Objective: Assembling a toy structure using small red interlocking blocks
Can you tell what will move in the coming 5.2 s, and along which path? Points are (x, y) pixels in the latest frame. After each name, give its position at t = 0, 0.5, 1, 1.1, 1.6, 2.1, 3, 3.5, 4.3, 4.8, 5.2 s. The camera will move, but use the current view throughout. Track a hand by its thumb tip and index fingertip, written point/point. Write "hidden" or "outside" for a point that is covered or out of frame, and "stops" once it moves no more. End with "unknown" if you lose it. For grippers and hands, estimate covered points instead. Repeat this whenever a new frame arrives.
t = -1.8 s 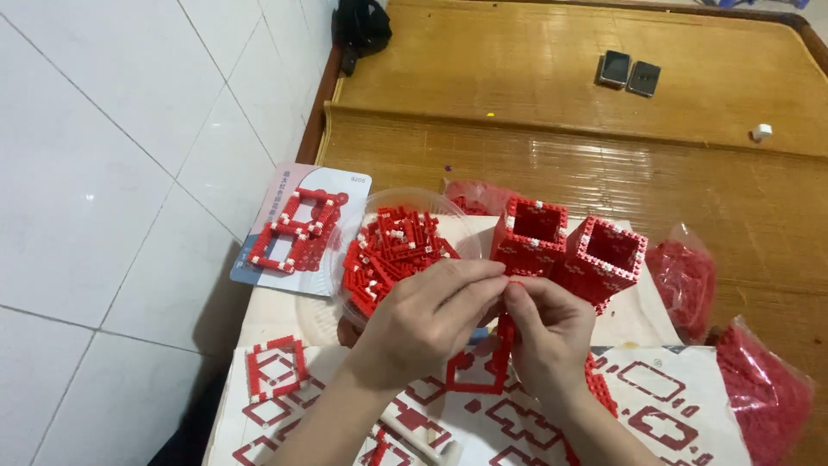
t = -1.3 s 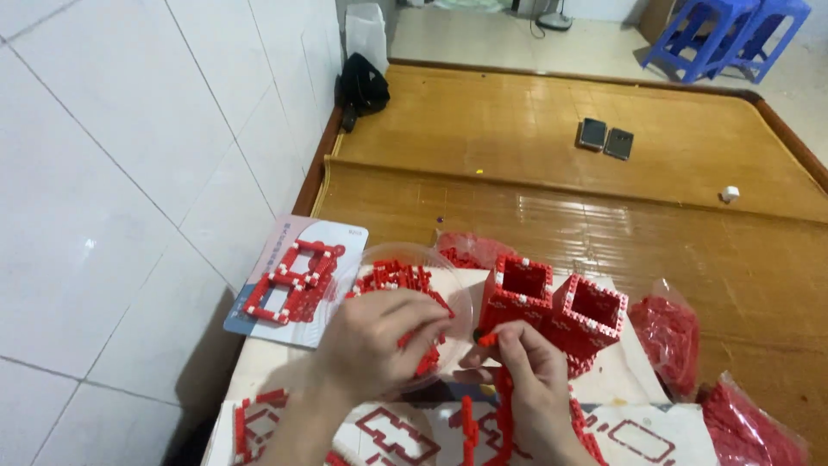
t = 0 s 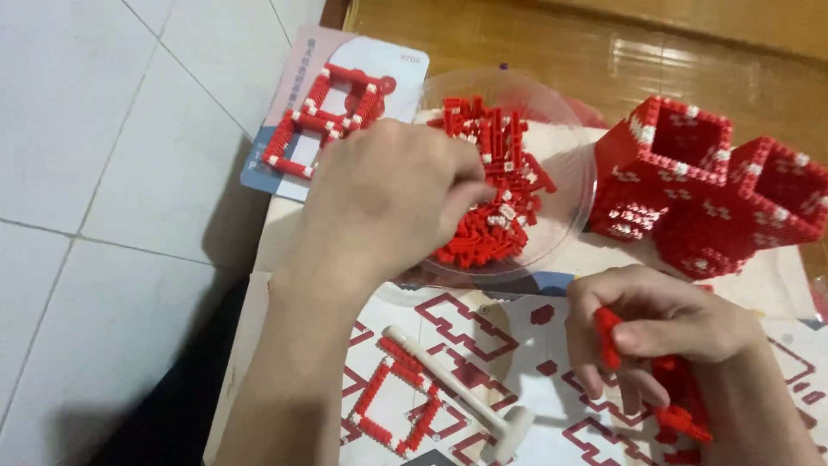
red block frame, partly built: (657, 375) (619, 364) (612, 341) (611, 340) (603, 340) (642, 331) (658, 321) (689, 318) (693, 332) (698, 331) (702, 334)
left hand: (494, 189)/(477, 194) (426, 215)/(431, 228) (445, 200)/(445, 227) (455, 204)/(464, 217) (439, 195)/(451, 211) (435, 172)/(474, 181) (629, 258)/(662, 215) (691, 249)/(715, 241) (690, 262)/(717, 242) (703, 267)/(728, 250) (698, 260)/(723, 245)
right hand: (612, 343)/(605, 365) (603, 318)/(578, 345) (635, 288)/(610, 270) (641, 302)/(612, 267) (607, 278)/(600, 283) (658, 253)/(651, 262) (689, 242)/(686, 242) (714, 259)/(682, 231) (700, 253)/(681, 232) (703, 250)/(683, 232) (714, 255)/(682, 234)

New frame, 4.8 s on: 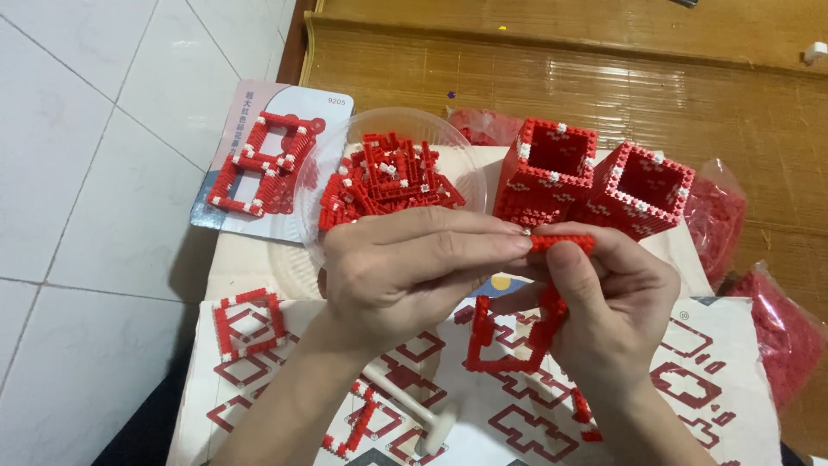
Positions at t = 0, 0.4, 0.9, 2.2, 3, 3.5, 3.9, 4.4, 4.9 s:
red block frame, partly built: (541, 313) (542, 315) (536, 306) (528, 308) (520, 308) (520, 303) (523, 302) (534, 304) (533, 306)
left hand: (510, 259)/(521, 244) (510, 254)/(521, 241) (505, 241)/(520, 232) (499, 244)/(506, 227) (489, 241)/(500, 230) (495, 242)/(502, 231) (498, 246)/(503, 232) (507, 254)/(515, 242) (500, 249)/(513, 241)
right hand: (557, 245)/(546, 232) (560, 249)/(541, 234) (551, 239)/(537, 224) (533, 234)/(509, 222) (533, 230)/(515, 218) (536, 226)/(522, 215) (533, 230)/(523, 218) (552, 251)/(540, 234) (551, 250)/(540, 234)

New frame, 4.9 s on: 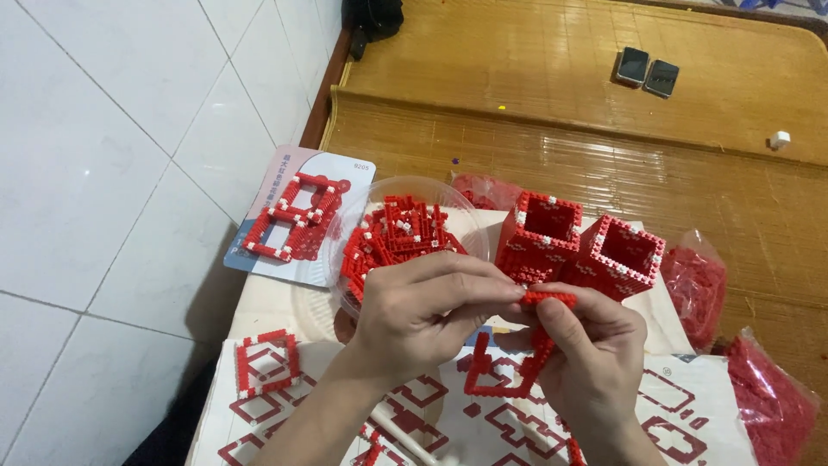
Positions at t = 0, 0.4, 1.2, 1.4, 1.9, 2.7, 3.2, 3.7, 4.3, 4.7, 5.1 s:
red block frame, partly built: (533, 349) (533, 350) (531, 345) (531, 347) (531, 347) (518, 330) (542, 350) (531, 364) (498, 373) (499, 373) (534, 364)
left hand: (506, 298)/(518, 291) (508, 302)/(520, 295) (502, 292)/(518, 288) (498, 291)/(518, 292) (502, 290)/(519, 287) (491, 309)/(482, 297) (370, 203)/(379, 196) (398, 269)/(397, 256) (353, 267)/(393, 278) (340, 267)/(395, 270) (330, 270)/(366, 274)
right hand: (548, 303)/(538, 289) (547, 302)/(537, 288) (544, 299)/(535, 284) (548, 299)/(534, 285) (540, 302)/(532, 285) (534, 354)/(520, 325) (524, 345)/(514, 320) (521, 364)/(531, 330) (491, 386)/(493, 335) (490, 387)/(493, 324) (532, 382)/(519, 294)

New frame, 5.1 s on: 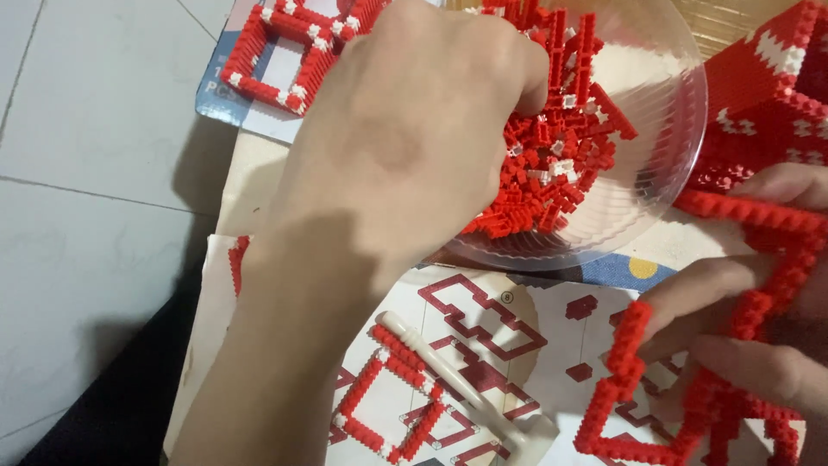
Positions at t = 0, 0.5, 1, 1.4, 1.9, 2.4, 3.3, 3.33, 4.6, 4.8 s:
red block frame, partly built: (724, 330) (771, 328) (766, 322) (768, 317) (789, 317) (803, 318) (726, 307) (724, 303) (685, 283) (682, 286)
small red block piece: hidden (621, 120) (660, 157) (691, 187) (730, 224) (776, 233) hidden hidden hidden hidden
left hand: (387, 132)/(460, 146) (575, 117)/(664, 116) (599, 144)/(640, 115) (599, 146)/(635, 103) (716, 189)/(773, 115) (770, 215)/outside (460, 167)/(504, 180) (436, 173)/(481, 190) (441, 154)/(505, 174) (480, 152)/(485, 186)
right hand: (705, 353)/(724, 210) (735, 344)/(804, 197) (677, 360)/(642, 291) (676, 336)/(655, 287) (649, 351)/(782, 209) (659, 357)/outside (759, 209)/(764, 180) (752, 209)/(757, 179) (730, 194)/(699, 187) (729, 195)/(698, 184)

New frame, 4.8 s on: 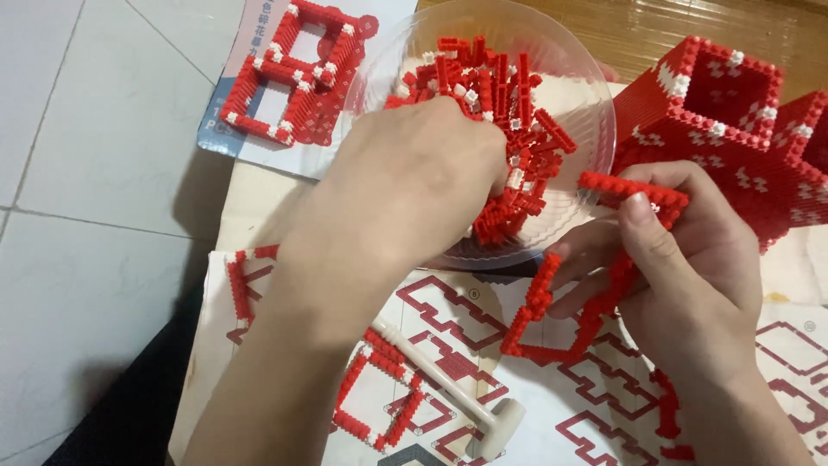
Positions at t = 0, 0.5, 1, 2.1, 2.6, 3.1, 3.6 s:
red block frame, partly built: (605, 274) (609, 274) (606, 277) (724, 289) (706, 290) (711, 305) (726, 306)
short red block piece: hidden hidden hidden hidden (642, 162) (726, 226) (742, 240)
left hand: (433, 171)/(440, 199) (451, 199)/(445, 208) (437, 175)/(449, 201) (622, 202)/(663, 181) (634, 187)/(653, 152) (723, 260)/(736, 207) (733, 276)/(763, 185)
right hand: (631, 197)/(612, 189) (633, 197)/(612, 192) (625, 196)/(604, 196) (821, 208)/(747, 210) (787, 209)/(700, 207) (823, 232)/(760, 212) (795, 243)/(752, 225)

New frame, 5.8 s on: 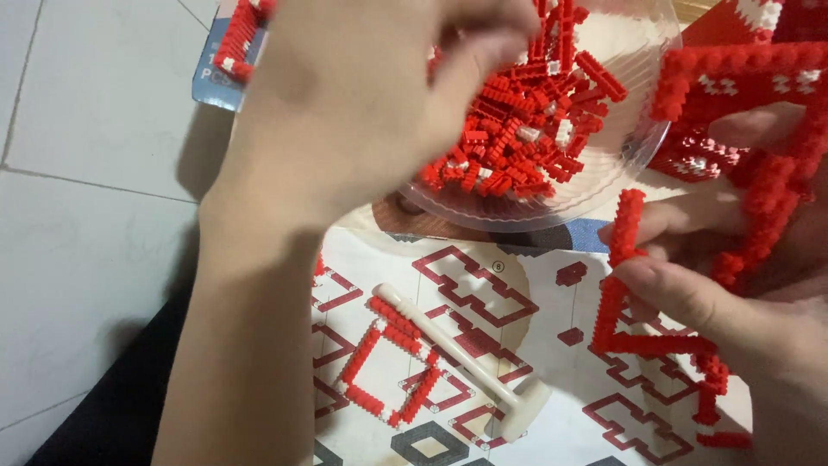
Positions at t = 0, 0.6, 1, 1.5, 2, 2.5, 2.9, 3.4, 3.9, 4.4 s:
red block frame, partly built: (724, 220) (736, 213) (752, 209) (786, 209) (807, 196) outside outside outside outside outside
short red block piece: (669, 93) (647, 115) (661, 131) (694, 112) (730, 95) (755, 86) (761, 73) outside outside outside
small red block piece: hidden hidden hidden (585, 77) (624, 95) (688, 148) (735, 187) (793, 244) outside outside
left hand: (509, 34)/(522, 37) (470, 161)/(502, 156) (484, 133)/(513, 124) (567, 95)/(620, 62) (604, 101)/(657, 89) (700, 209)/(732, 145) (718, 210)/(742, 167) (740, 295)/(762, 221) outside outside
right hand: (627, 264)/(711, 138) (617, 296)/(718, 138) (612, 298)/(727, 143) (635, 289)/(737, 148) (642, 260)/(760, 142) (654, 257)/(788, 124) (658, 270)/(797, 123) (792, 342)/(780, 133) outside/(708, 296) outside/(654, 393)

